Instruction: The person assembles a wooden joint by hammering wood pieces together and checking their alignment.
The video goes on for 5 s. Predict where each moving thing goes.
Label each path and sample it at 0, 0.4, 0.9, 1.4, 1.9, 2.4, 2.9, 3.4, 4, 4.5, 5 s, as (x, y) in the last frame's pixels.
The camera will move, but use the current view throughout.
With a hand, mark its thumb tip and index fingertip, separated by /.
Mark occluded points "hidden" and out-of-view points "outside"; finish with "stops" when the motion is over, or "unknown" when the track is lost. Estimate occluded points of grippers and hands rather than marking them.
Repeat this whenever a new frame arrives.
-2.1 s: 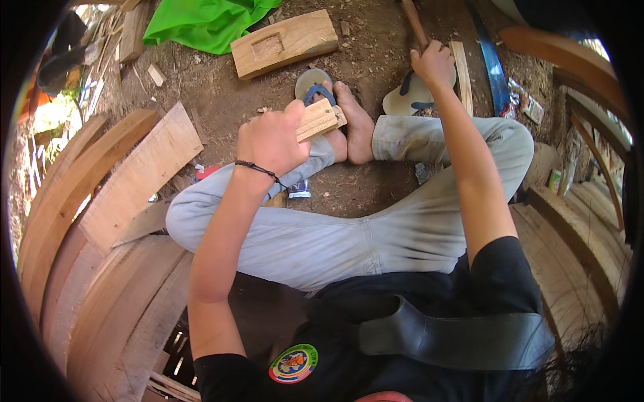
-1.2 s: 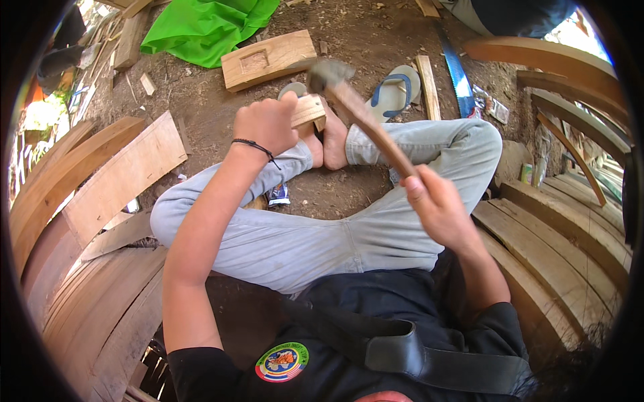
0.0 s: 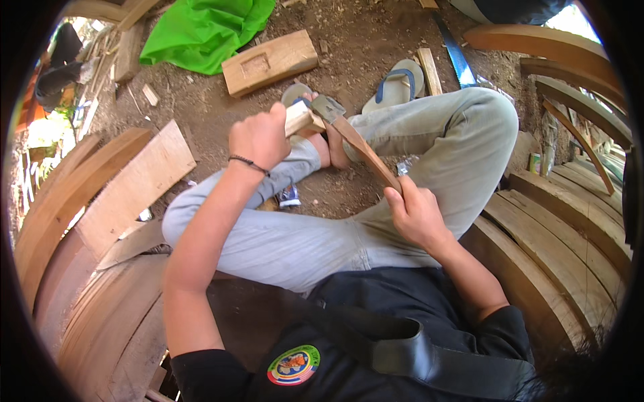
claw hammer with wooden handle: (357, 141) (377, 118) (362, 142) (371, 117) (351, 140) (344, 147) (343, 146) (365, 117) (412, 50) (359, 127) (341, 101)
L-shaped wooden joint: (297, 119) (292, 115) (297, 115) (305, 113) (307, 112) (296, 119) (292, 119) (298, 117) (308, 109) (305, 110) (301, 112)
left hand: (279, 136)/(273, 120) (277, 132)/(271, 117) (284, 131)/(276, 113) (293, 130)/(284, 112) (304, 130)/(290, 111) (291, 141)/(287, 105) (295, 139)/(289, 111) (293, 136)/(278, 117) (293, 130)/(286, 114) (287, 128)/(282, 114) (282, 130)/(279, 116)
right hand: (389, 191)/(397, 193) (399, 175)/(401, 185) (389, 185)/(391, 165) (390, 173)/(393, 154) (369, 186)/(368, 165) (365, 193)/(364, 171) (364, 190)/(366, 173) (389, 159)/(396, 151) (384, 144)/(386, 121) (366, 155)/(375, 153) (355, 129)/(371, 124)

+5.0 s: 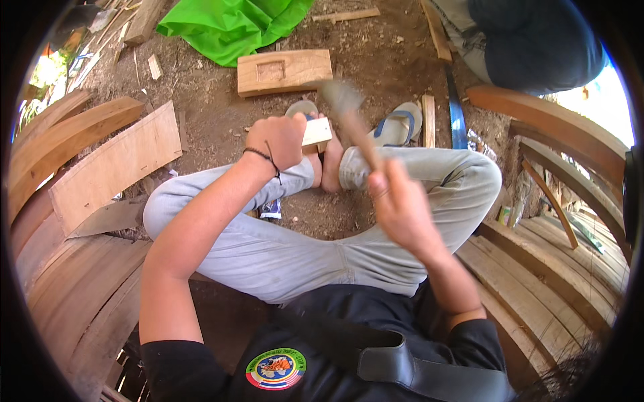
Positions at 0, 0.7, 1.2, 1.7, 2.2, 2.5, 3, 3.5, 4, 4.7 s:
claw hammer with wooden handle: (357, 133) (361, 154) (458, 136) (467, 146) (383, 155) (355, 118) stops
L-shaped wooden joint: (315, 132) (319, 133) (313, 134) (315, 135) (257, 114) (211, 136) (252, 152) (285, 129) (269, 137) (285, 136)
left hand: (292, 144)/(292, 129) (300, 142)/(299, 131) (292, 146)/(291, 132) (295, 145)/(292, 130) (257, 115)/(249, 104) (197, 121)/(193, 107) (247, 133)/(242, 119) (293, 140)/(275, 125) (276, 132)/(259, 124) (290, 132)/(277, 123)
right hand: (376, 166)/(388, 164) (370, 186)/(376, 183) (427, 177)/(408, 167) (439, 200)/(418, 167) (383, 174)/(384, 175) (342, 148)/(349, 113) (316, 162)/(311, 139) (358, 216)/(357, 205) (357, 215)/(357, 205) (423, 382)/(396, 388)

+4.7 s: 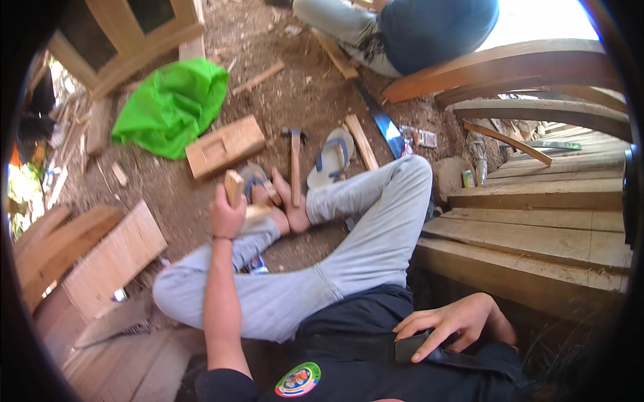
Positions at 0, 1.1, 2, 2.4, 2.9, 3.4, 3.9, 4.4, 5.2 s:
claw hammer with wooden handle: (296, 166) (296, 166) (296, 166) (296, 166) (296, 166) (299, 153) (292, 154) stops
L-shaped wooden joint: (240, 199) (257, 171) (241, 191) (227, 208) (221, 212) (213, 207) (212, 218) (245, 199) (158, 317)
short wooden strip: (272, 192) (272, 192) (283, 184) (302, 102) (302, 109) stops
short wooden strip: (361, 142) (361, 142) (361, 142) (361, 142) (361, 142) (361, 142) (355, 136) (367, 117) (288, 126)
left hand: (243, 195)/(230, 191) (255, 205)/(241, 196) (226, 189)/(220, 177) (217, 197)/(213, 186) (216, 195)/(207, 192) (214, 202)/(200, 205) (217, 206)/(201, 210) (248, 179)/(239, 169) (141, 347)/(146, 342)
right hand: (448, 351)/(416, 364) (419, 178)/(399, 114) (284, 198)/(280, 181) (294, 135)/(301, 118) (315, 156)/(325, 160) (299, 170)/(302, 171) (355, 141)/(368, 140) (357, 130)/(368, 129) (301, 148)/(303, 140)

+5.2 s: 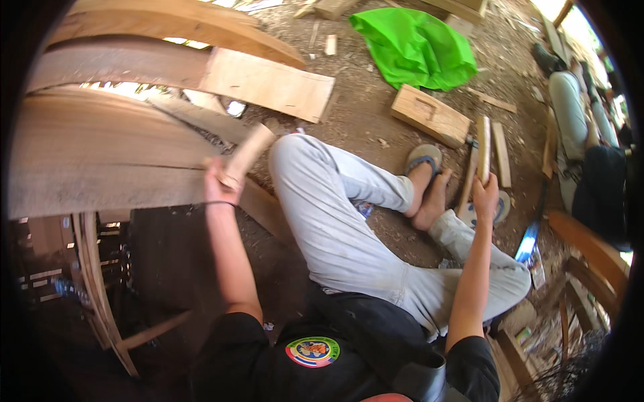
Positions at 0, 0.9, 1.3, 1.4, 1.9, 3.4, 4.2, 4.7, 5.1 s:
claw hammer with wooden handle: (469, 179) (469, 179) (469, 179) (469, 179) (469, 179) (469, 179) (465, 171) (568, 176) (546, 204)
L-shaped wooden joint: (243, 159) (282, 128) (282, 128) (282, 128) (282, 128) (282, 128) (282, 128) (282, 128) hidden
short wooden strip: (484, 153) (460, 157) (410, 156) (403, 179) (398, 163) (369, 159) hidden hidden hidden
left hand: (209, 158)/(216, 160) (246, 129)/(258, 121) (406, 163)/(402, 147) (402, 166)/(400, 154) (393, 154)/(389, 148) (372, 136)/(365, 134) (294, 177)/(266, 160) (307, 196)/(283, 164) (273, 115)/(289, 124)
right hand: (476, 177)/(482, 173) (457, 184)/(463, 182) (413, 193)/(411, 184) (402, 194)/(403, 186) (456, 202)/(467, 204) (386, 197)/(384, 200) (445, 203)/(453, 205) (576, 145)/(573, 155) unknown

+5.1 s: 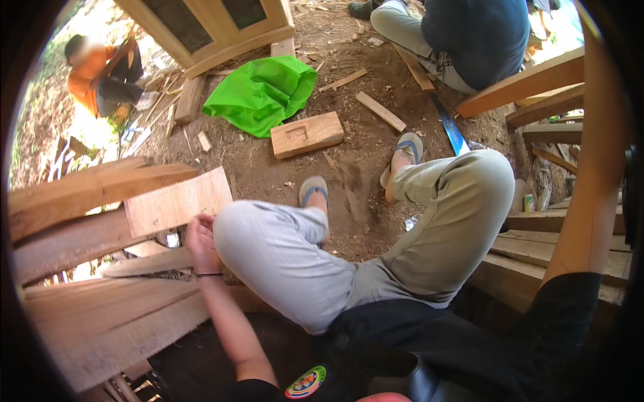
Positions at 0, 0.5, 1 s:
claw hammer with wooden handle: (441, 109) (451, 129) (454, 168)
left hand: (196, 218)/(210, 217) (231, 155)/(233, 154) (213, 100)/(216, 99)

